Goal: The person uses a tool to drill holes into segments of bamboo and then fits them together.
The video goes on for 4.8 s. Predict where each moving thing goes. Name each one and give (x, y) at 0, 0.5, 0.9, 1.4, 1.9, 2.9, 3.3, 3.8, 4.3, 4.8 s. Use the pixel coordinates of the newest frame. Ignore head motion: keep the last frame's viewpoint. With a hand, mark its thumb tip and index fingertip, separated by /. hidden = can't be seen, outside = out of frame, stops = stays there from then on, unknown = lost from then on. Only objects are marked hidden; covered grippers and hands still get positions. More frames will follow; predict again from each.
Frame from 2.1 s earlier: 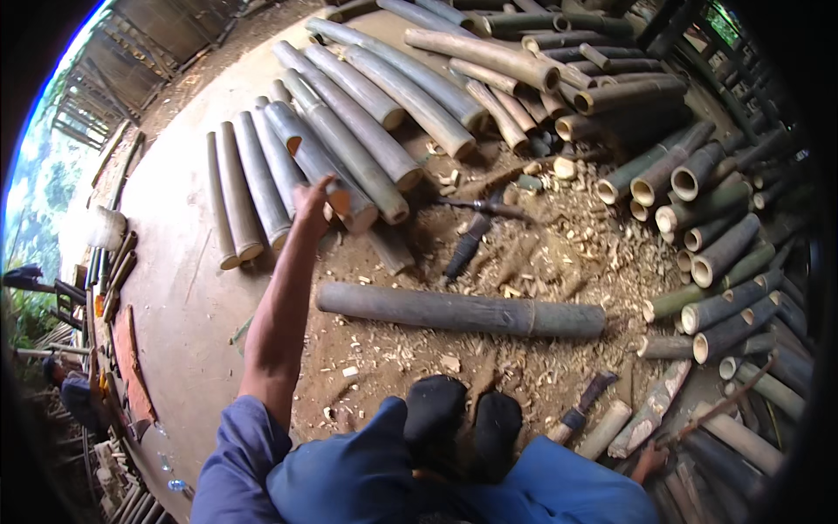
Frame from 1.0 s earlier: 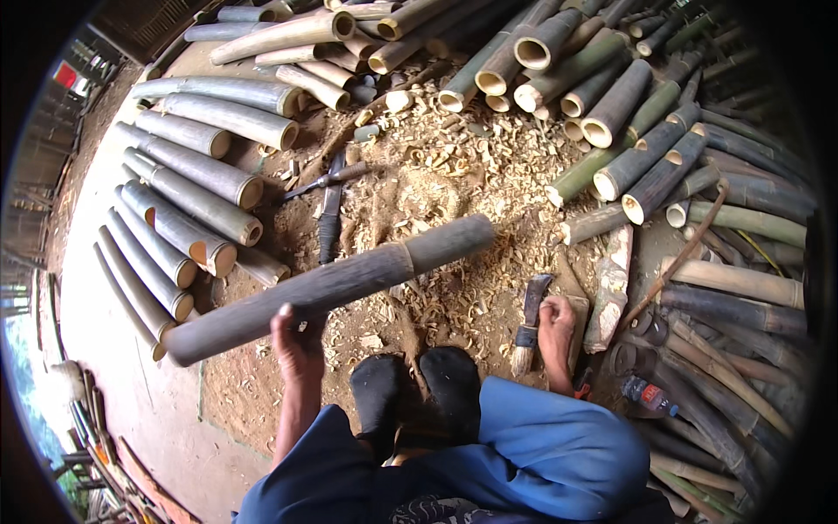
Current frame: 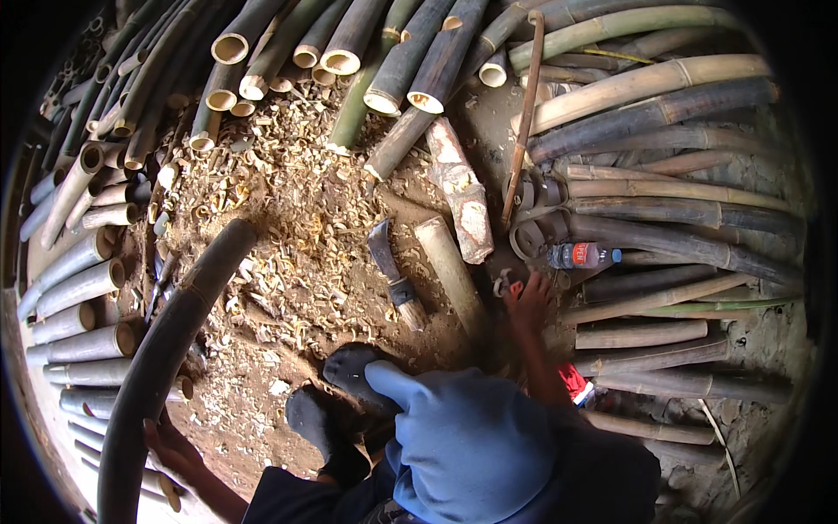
long dark bamboo tube: (164, 347) (163, 350) (164, 365) (166, 398) (194, 420) (194, 419) (193, 417) (193, 415) (191, 409) (183, 391)
machete with black wrapped handle: hidden hidden (494, 205) (441, 168) (190, 263) (275, 189) (207, 266) (207, 255) (225, 225) (310, 228)
left hand: (141, 421)/(131, 400) (146, 422)/(135, 401) (160, 432)/(142, 414) (166, 413)/(131, 392) (210, 420)/(148, 393) (210, 409)/(149, 392) (210, 402)/(146, 388) (210, 398)/(149, 385) (208, 396)/(154, 385) (195, 379)/(156, 371)
right hand: (506, 291)/(532, 273) (471, 263)/(491, 242) (505, 244)/(524, 230) (453, 215)/(440, 215) (258, 297)/(248, 270) (311, 226)/(315, 217) (267, 294)/(260, 269) (261, 287)/(259, 266) (271, 279)/(277, 263) (316, 249)/(326, 220)

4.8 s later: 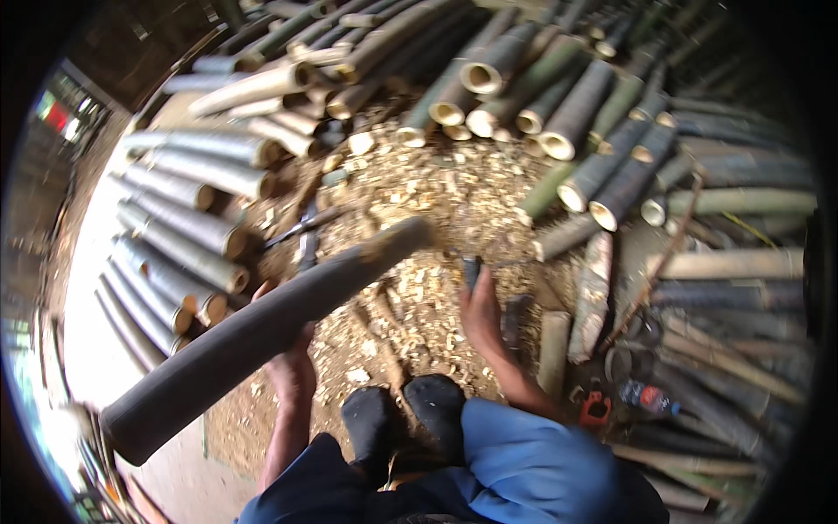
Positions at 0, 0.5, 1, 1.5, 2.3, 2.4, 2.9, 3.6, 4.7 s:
long dark bamboo tube: (272, 324) (143, 284) (320, 335) (347, 347) (360, 340) (359, 340) (357, 339) (360, 342) (353, 342)
machete with black wrapped handle: (470, 266) (467, 255) (467, 255) (467, 255) (475, 236) (458, 274) (431, 268) (467, 235) (440, 228)
short mottled wooden log: (592, 296) (597, 279) (592, 313) (378, 278) stops
left hand: (309, 324)/(269, 293) (196, 340)/(161, 296) (330, 376)/(299, 339) (355, 370)/(331, 341) (373, 364)/(340, 353) (373, 362)/(339, 352) (376, 361)/(344, 350) stops
right hand: (467, 286)/(485, 267) (574, 299)/(602, 289) (577, 329)/(606, 319) (421, 302)/(439, 272) (478, 265)/(473, 256) (458, 285)/(463, 281) (464, 270)/(480, 270) (466, 262)/(480, 237) (469, 260)/(474, 246)

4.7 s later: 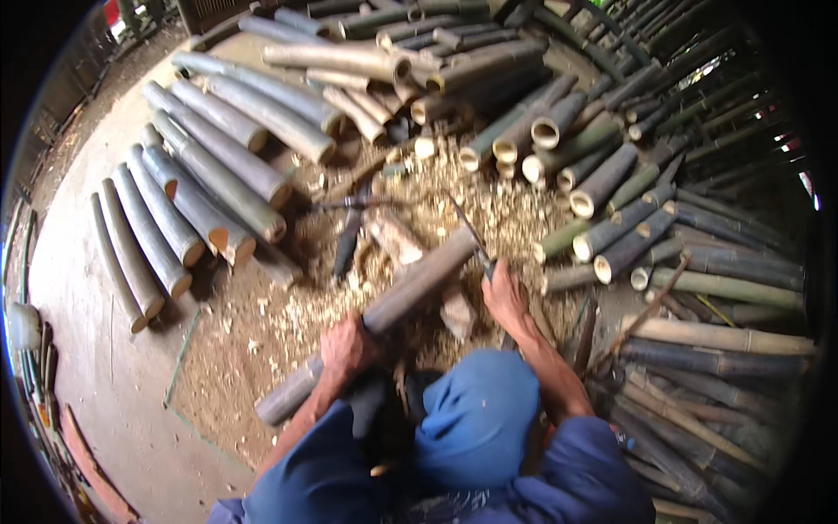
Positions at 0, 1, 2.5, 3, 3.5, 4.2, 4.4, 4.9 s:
long dark bamboo tube: (371, 322) (375, 323) (381, 321) (367, 321) (386, 321) (326, 332) (315, 326) (311, 322)
machete with black wrapped handle: (475, 242) (462, 276) (494, 261) (482, 255) (517, 244) (505, 260) (505, 260) (517, 261)
short mottled wooden log: (420, 271) (420, 271) (420, 271) (420, 271) (420, 271) (425, 285) (419, 298) (419, 298)
left hand: (389, 339)/(356, 328) (387, 341)/(358, 327) (391, 339)/(361, 322) (383, 336)/(359, 324) (390, 341)/(364, 324) (299, 349)/(308, 315) (295, 351)/(303, 306) (310, 331)/(315, 299)
right hand: (491, 276)/(498, 266) (485, 285)/(491, 277) (500, 270)/(508, 269) (497, 269)/(500, 267) (503, 272)/(519, 266) (413, 364)/(439, 325) (446, 341)/(459, 324) (511, 290)/(523, 279)

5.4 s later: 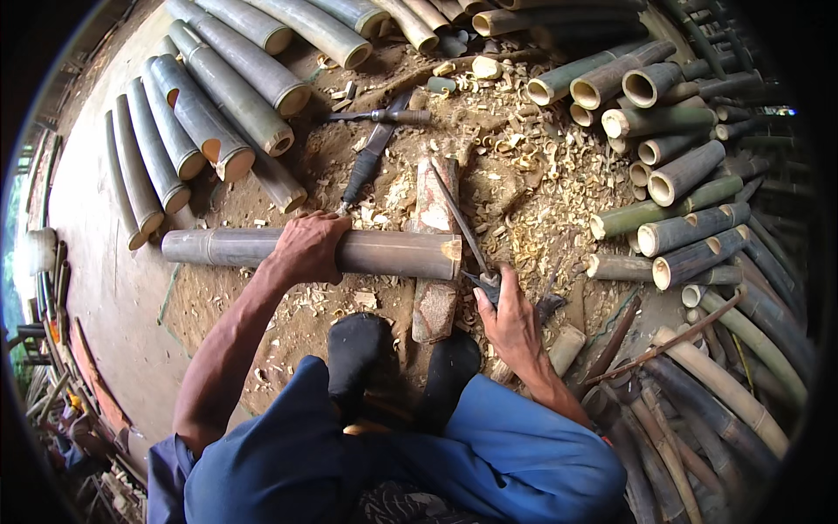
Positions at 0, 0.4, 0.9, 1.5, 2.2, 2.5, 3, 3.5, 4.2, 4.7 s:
machete with black wrapped handle: (469, 238) (450, 230) (451, 232) (461, 240) (500, 253) (474, 265) (502, 269) (477, 251) (465, 235) (476, 246)
left hand: (332, 272)/(339, 238) (331, 269)/(336, 239) (329, 272)/(334, 241) (336, 271)/(341, 241) (358, 261)/(365, 215) (446, 198)/(435, 146) (453, 231)/(445, 171) (343, 270)/(355, 239) (342, 265)/(351, 236) (346, 263)/(356, 234)
right hand: (478, 291)/(496, 265) (468, 283)/(483, 271) (465, 289)/(483, 278) (472, 273)/(485, 266) (450, 306)/(476, 307) (429, 316)/(452, 300) (464, 308)/(477, 309) (483, 307)/(504, 279) (479, 297)/(499, 281) (485, 287)/(500, 272)

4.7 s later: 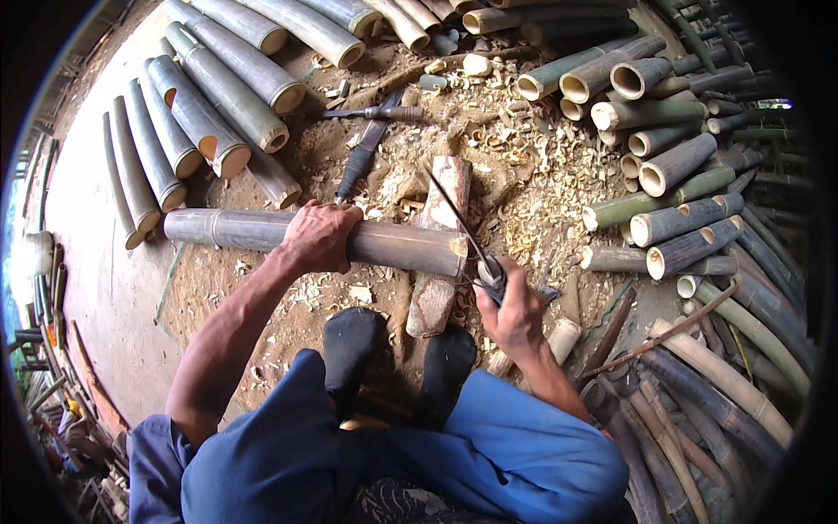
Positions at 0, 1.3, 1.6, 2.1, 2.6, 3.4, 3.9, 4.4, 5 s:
left hand: (342, 258)/(351, 229) (347, 250)/(353, 223) (349, 248)/(352, 223) (348, 251)/(356, 219) (349, 246)/(359, 215) (347, 248)/(355, 218) (321, 258)/(334, 223) (333, 258)/(343, 227) (332, 257)/(342, 227)

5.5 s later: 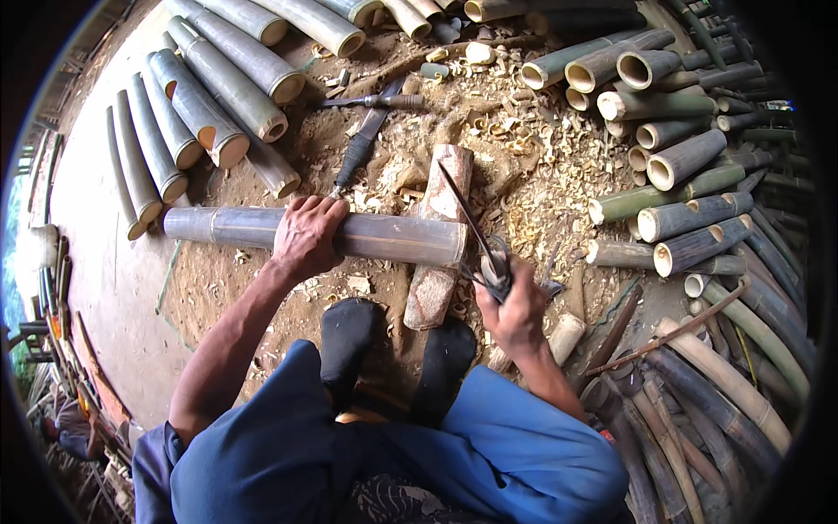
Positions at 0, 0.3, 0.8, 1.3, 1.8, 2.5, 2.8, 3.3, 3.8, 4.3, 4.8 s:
machete with black wrapped handle: (478, 233) (464, 214) (482, 208) (490, 233) (470, 217) (492, 225) (465, 218) (471, 214) (482, 226) (488, 231) (472, 218)
right hand: (477, 268)/(495, 255) (478, 272)/(499, 258) (484, 271)/(505, 255) (481, 270)/(496, 259) (485, 267)/(501, 251) (488, 285)/(508, 261) (478, 282)/(495, 268) (483, 281)/(502, 268) (484, 287)/(502, 263) (479, 279)/(499, 266) (483, 269)/(500, 262)

